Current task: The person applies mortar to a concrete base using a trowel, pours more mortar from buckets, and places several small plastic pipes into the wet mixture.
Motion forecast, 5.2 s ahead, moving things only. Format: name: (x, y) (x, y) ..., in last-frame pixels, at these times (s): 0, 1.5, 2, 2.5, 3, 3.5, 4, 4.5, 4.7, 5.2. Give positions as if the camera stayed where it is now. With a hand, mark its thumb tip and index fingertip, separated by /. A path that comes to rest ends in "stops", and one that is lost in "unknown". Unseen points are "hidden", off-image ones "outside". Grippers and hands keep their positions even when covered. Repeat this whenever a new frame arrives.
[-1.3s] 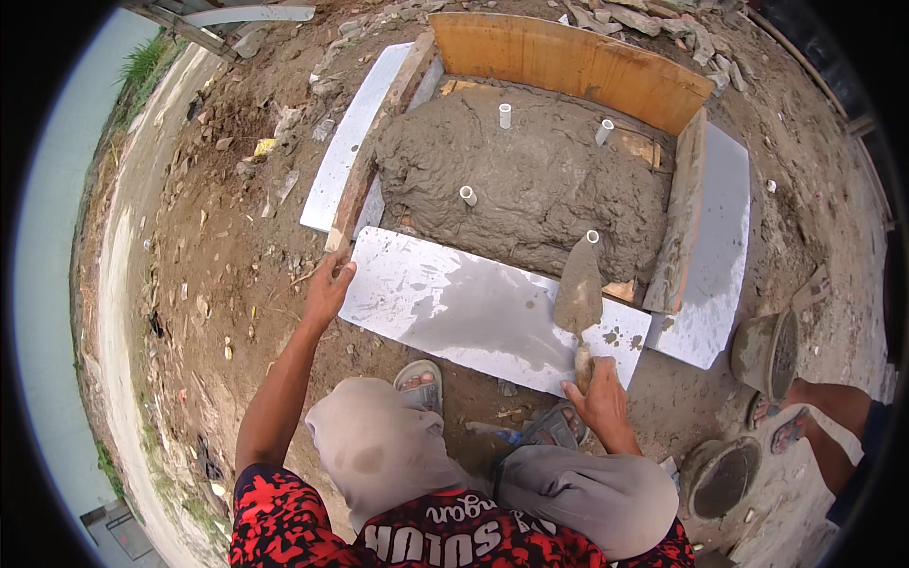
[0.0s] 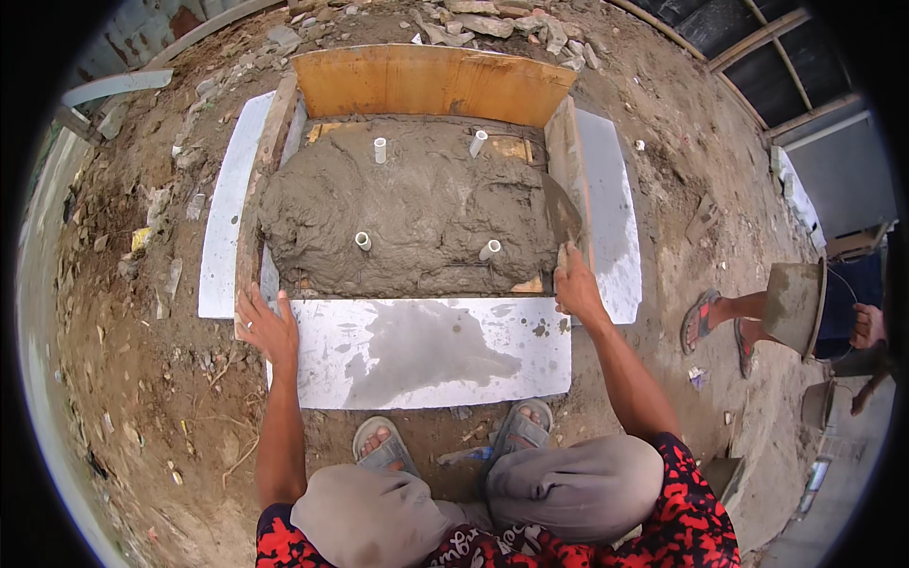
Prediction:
trowel with wooden handle: (564, 227) (532, 193) (575, 214) (522, 218) (561, 216) (572, 194) (564, 190) (561, 185) (566, 177) (555, 176)
left hand: (282, 294)/(253, 284) (300, 283)/(273, 276) (286, 288)/(259, 281) (292, 285)/(265, 277) (293, 286)/(266, 279) (292, 283)/(266, 274) (290, 286)/(263, 280) (290, 284)/(264, 277) (287, 282)/(261, 276) (283, 287)/(257, 279)
right hand: (561, 269)/(571, 247) (556, 240)/(559, 213) (563, 243)/(573, 231) (551, 258)/(547, 233) (562, 254)/(569, 237) (563, 232)/(576, 214) (557, 222)/(569, 205) (555, 226)/(567, 204) (558, 218)/(571, 196) (553, 220)/(564, 199)

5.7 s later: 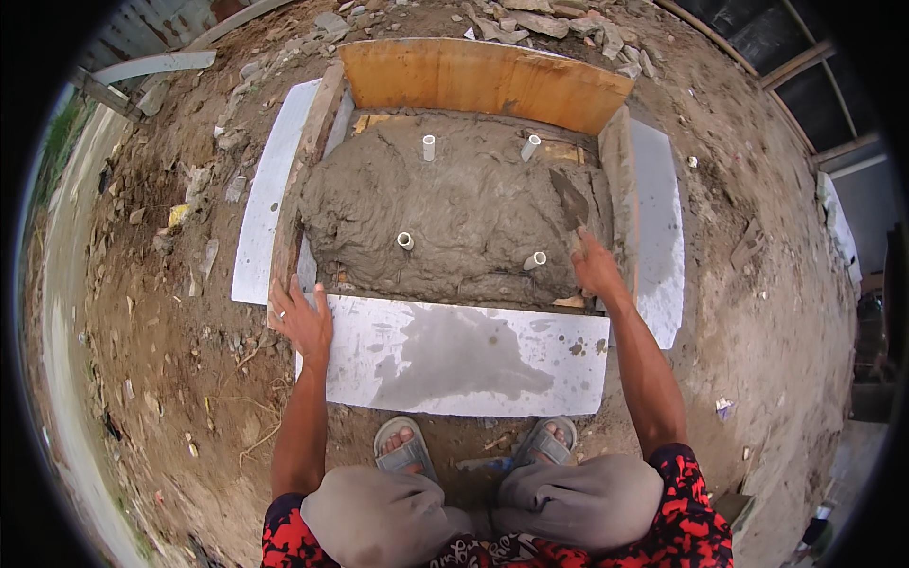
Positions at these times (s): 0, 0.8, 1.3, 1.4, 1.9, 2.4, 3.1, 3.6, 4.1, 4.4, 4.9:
trowel with wooden handle: (571, 207) (441, 217) (294, 222) (273, 190) (292, 243) (264, 229) (282, 219) (327, 185) (504, 99) (649, 139) (675, 352)
left hand: (319, 287)/(293, 275) (293, 310)/(269, 300) (281, 320)/(255, 310) (276, 322)/(248, 312) (268, 334)/(242, 320) (264, 332)/(240, 318) (266, 317)/(246, 300) (285, 301)/(263, 282) (307, 292)/(287, 274) (333, 302)/(311, 283) (300, 339)/(274, 326)
right hand: (583, 248)/(590, 226) (499, 281)/(486, 238) (351, 224)/(334, 209) (331, 215)/(311, 196) (353, 222)/(322, 213) (311, 220)/(293, 220) (327, 229)/(318, 218) (365, 218)/(367, 204) (542, 181)/(542, 152) (666, 224)/(659, 190) (641, 420)/(652, 403)

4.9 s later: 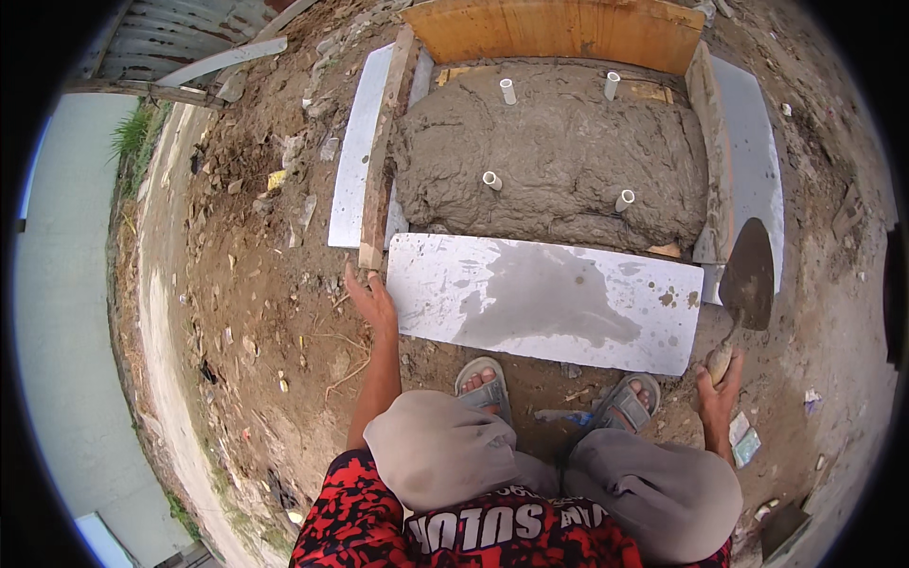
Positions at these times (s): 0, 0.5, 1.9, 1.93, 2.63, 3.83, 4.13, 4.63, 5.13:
trowel with wooden handle: (746, 291) (756, 320) (763, 303) (762, 303) (752, 296) (719, 298) (709, 304) (673, 300) (669, 272)
white block with wet stain: (544, 302) (545, 294) (558, 292) (559, 292) (547, 300) (546, 316) stops
left hand: (378, 273)/(355, 264) (412, 296)/(424, 290) (454, 284)/(461, 282) (458, 284)/(463, 283) (419, 270)/(414, 276) (384, 278)/(390, 292) (350, 293)/(367, 292) (323, 182)/(313, 188) (337, 147)/(329, 155)
right hand: (706, 368)/(720, 349) (707, 339)/(718, 332) (724, 318)/(730, 316) (724, 318)/(730, 316) (710, 322)/(720, 317) (667, 329)/(685, 322) (659, 345)/(682, 338) (631, 349)/(658, 336) (629, 324)/(661, 310)

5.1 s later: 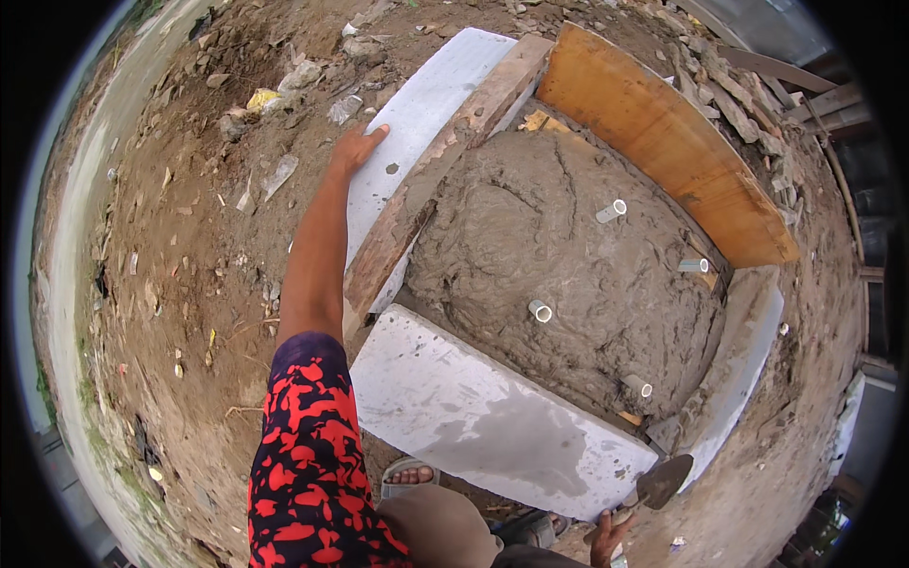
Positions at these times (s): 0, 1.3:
trowel with wooden handle: (656, 486) (675, 494)
left hand: (389, 127)/(364, 123) (428, 466)/(407, 436)
right hand: (605, 515)/(631, 507) (637, 514)/(649, 506)

